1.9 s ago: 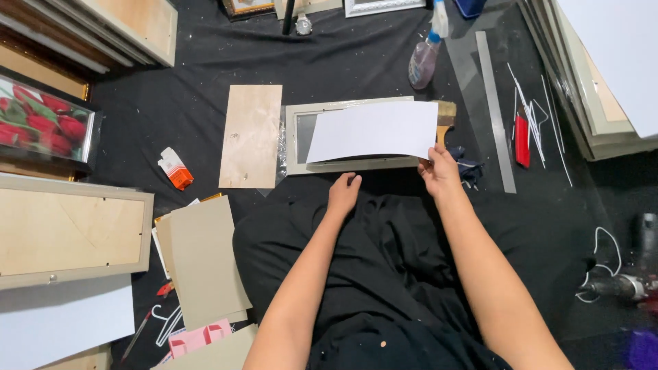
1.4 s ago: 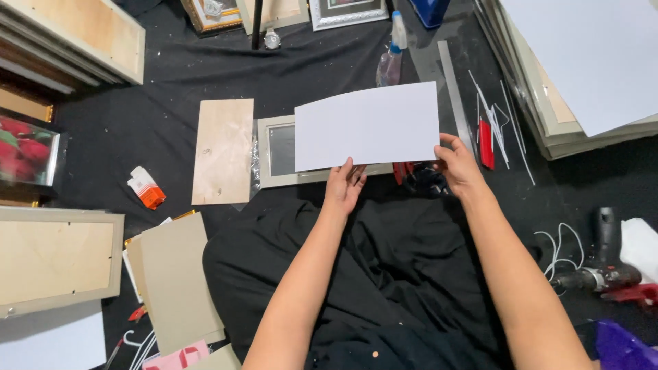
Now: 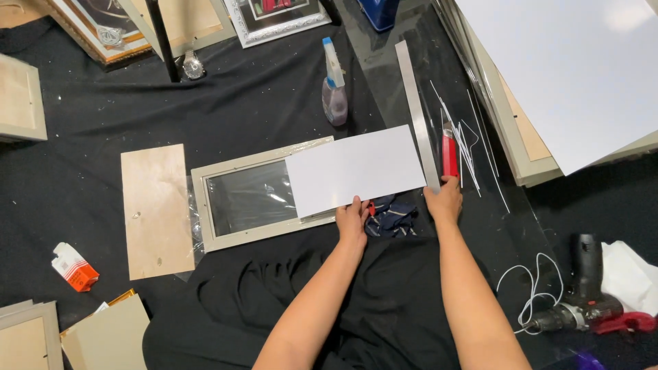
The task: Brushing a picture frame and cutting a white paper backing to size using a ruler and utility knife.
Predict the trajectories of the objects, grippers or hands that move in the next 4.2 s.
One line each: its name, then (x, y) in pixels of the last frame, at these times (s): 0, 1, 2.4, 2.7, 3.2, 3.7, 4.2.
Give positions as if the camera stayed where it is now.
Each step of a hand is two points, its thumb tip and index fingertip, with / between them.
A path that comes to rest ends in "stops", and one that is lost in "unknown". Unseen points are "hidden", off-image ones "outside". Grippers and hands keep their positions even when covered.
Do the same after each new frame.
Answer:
left hand: (356, 196)/(349, 196) (345, 130)/(323, 117) (410, 174)/(406, 139) (412, 170)/(413, 133) stops
right hand: (428, 187)/(444, 179) (422, 186)/(434, 173) (422, 185)/(430, 168) (424, 186)/(428, 171) (423, 189)/(432, 173) (427, 195)/(435, 180) (429, 197)/(434, 180)

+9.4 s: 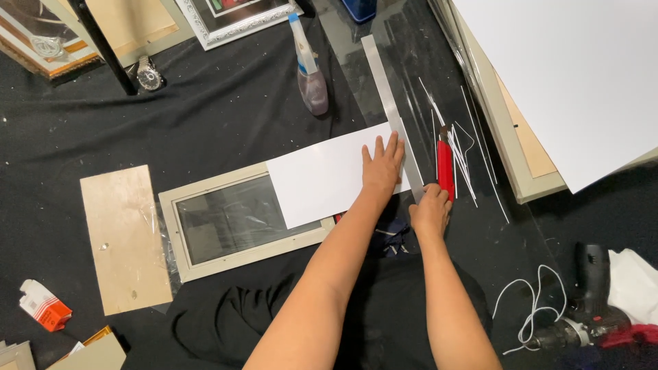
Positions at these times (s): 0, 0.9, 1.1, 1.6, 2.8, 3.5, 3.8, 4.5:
red utility knife: (445, 164) (445, 164) (445, 164) (443, 159) (408, 137) (413, 150) (418, 162) (428, 192)
left hand: (397, 182)/(401, 142) (409, 175)/(401, 143) (407, 176)/(399, 140) (406, 176)/(398, 138) (408, 175)/(397, 133) stops
right hand: (416, 208)/(427, 191) (414, 207)/(426, 191) (421, 196)/(426, 188) (436, 176)/(453, 162) (417, 154)/(416, 134) (422, 172)/(422, 152) (425, 180)/(425, 159) (435, 209)/(433, 191)

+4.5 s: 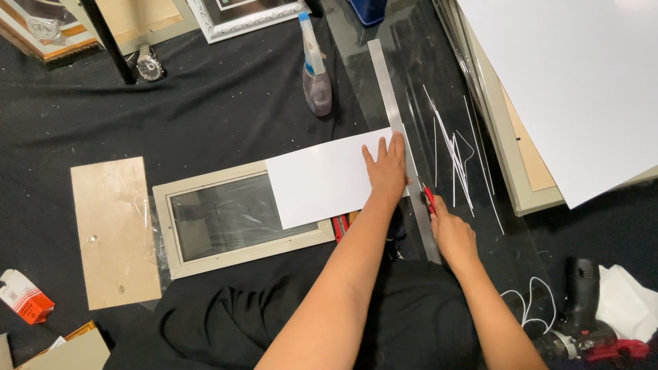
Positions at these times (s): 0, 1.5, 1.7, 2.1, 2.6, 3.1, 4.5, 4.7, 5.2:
red utility knife: (429, 199) (414, 143) (415, 147) (420, 169) (430, 199) (443, 195) (426, 191) (430, 205) (436, 188)
right hand: (435, 217)/(434, 199) (419, 158)/(420, 143) (420, 163)/(419, 147) (425, 184)/(424, 168) (435, 217)/(434, 199) (442, 207)/(444, 190) (430, 206)/(430, 190) (434, 221)/(434, 205) (435, 200)/(438, 184)

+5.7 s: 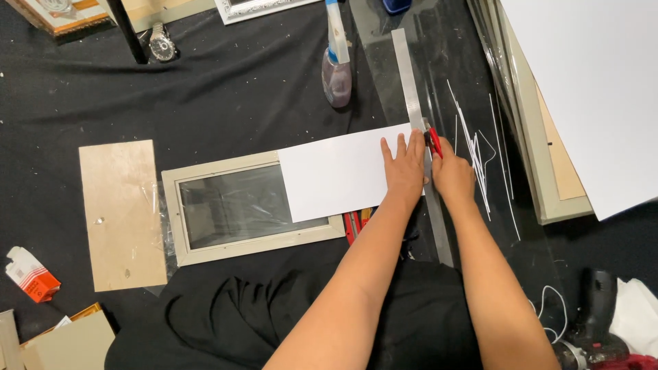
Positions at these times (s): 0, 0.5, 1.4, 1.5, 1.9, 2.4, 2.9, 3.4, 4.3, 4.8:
red utility knife: (434, 141) (438, 166) (450, 220) (454, 221) (442, 146) (437, 153) (443, 182) (448, 209) (444, 149) (436, 144)
right hand: (435, 156)/(437, 140) (442, 181)/(442, 164) (454, 237)/(454, 219) (457, 234)/(457, 217) (442, 162)/(444, 146) (439, 169)/(440, 153) (446, 198)/(447, 182) (451, 225)/(452, 208) (445, 162)/(447, 149) (439, 159)/(439, 144)

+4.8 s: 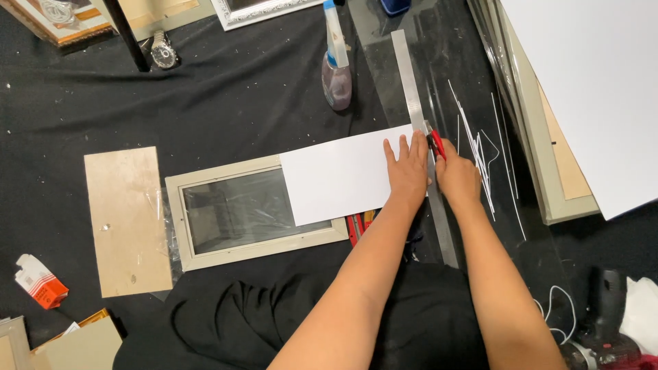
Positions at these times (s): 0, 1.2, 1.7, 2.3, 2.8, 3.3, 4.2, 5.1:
red utility knife: (437, 143) (462, 212) (438, 139) (440, 157) (449, 192) (462, 209) (437, 150) (458, 220)
right hand: (440, 158)/(440, 143) (466, 228)/(466, 214) (440, 154)/(442, 139) (444, 172)/(442, 158) (453, 208)/(453, 192) (465, 224)/(464, 209) (441, 167)/(440, 150) (462, 236)/(463, 220)

